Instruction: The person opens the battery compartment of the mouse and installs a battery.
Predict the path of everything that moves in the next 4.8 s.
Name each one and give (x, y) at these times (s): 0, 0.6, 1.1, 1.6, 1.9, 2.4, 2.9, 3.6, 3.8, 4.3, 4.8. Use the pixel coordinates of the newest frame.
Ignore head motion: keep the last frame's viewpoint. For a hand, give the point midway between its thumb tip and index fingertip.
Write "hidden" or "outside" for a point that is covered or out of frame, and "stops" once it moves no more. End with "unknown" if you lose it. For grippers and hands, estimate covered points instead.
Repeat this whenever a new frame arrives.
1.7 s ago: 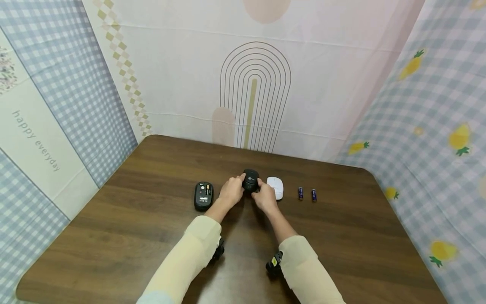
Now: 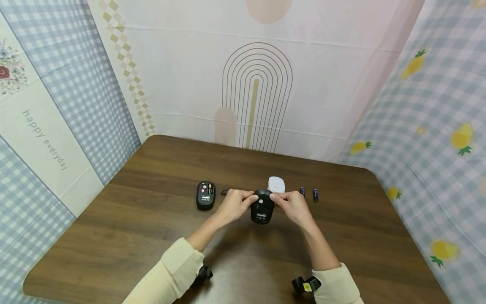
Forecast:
black wireless mouse: (262, 207) (263, 205) (263, 204) (262, 204) (261, 205) (261, 206) (261, 208) (254, 201) (253, 199) (248, 198) (247, 198)
black battery cover: (264, 195) (266, 192) (266, 189) (265, 190) (265, 188) (266, 185) (270, 181) (274, 183) (273, 187) (266, 191) (263, 194)
left hand: (260, 194) (261, 194) (260, 192) (260, 193) (259, 193) (259, 195) (259, 197) (251, 190) (250, 189) (244, 187) (243, 188)

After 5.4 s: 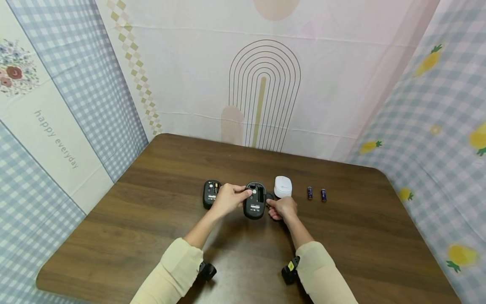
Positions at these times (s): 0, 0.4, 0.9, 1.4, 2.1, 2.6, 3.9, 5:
blue AA battery: (310, 193) (310, 193) (310, 193) (310, 193) (309, 193) (309, 192) (291, 186) (274, 188)
right hand: (270, 204) (270, 205) (280, 203) (308, 196) (312, 195) (311, 195) (292, 190) (275, 191)

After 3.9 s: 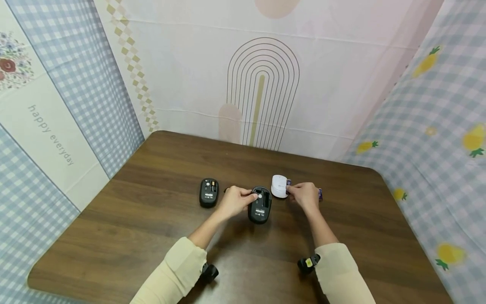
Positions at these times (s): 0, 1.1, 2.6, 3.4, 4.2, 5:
blue AA battery: (289, 185) (272, 187) (266, 198) stops
right hand: (289, 189) (273, 190) (270, 188) stops

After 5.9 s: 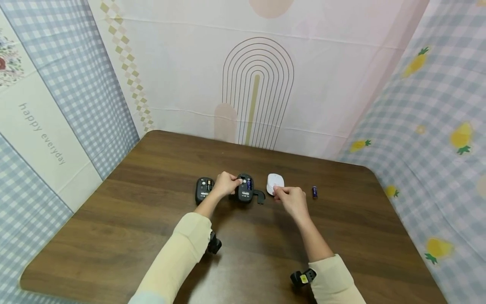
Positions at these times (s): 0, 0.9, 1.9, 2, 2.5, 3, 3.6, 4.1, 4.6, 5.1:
left hand: (243, 179) (241, 182) (240, 183) (240, 183) (240, 177) (258, 175) (272, 191) (273, 193) (273, 188) (271, 180)
right hand: (276, 190) (278, 192) (279, 192) (280, 191) (285, 189) (288, 186) (287, 186) (284, 186) (285, 183) (282, 188)

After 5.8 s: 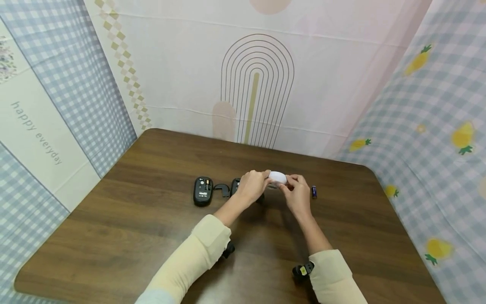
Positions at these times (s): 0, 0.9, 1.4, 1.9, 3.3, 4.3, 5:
white wireless mouse: (277, 179) (273, 191) (271, 193) (270, 195) stops
white battery cover: hidden (276, 177) (275, 179) (275, 181) (277, 176) (282, 174) (290, 174)
left hand: (273, 177) (273, 180) (271, 181) (270, 185) stops
right hand: (282, 180) (281, 179) (278, 185) (276, 189) (279, 188) (282, 184) (288, 183)

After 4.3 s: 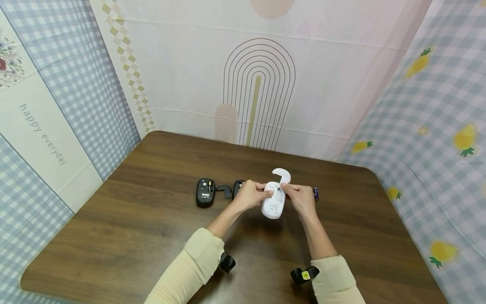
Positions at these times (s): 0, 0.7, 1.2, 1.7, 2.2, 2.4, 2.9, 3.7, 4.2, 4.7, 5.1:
white battery cover: (283, 175) (292, 175) (296, 186) (298, 196) (299, 200) stops
right hand: (283, 185) (290, 184) (294, 194) (298, 202) (300, 208) (300, 210) (301, 210) (311, 206) (321, 197) (317, 195) (317, 196)

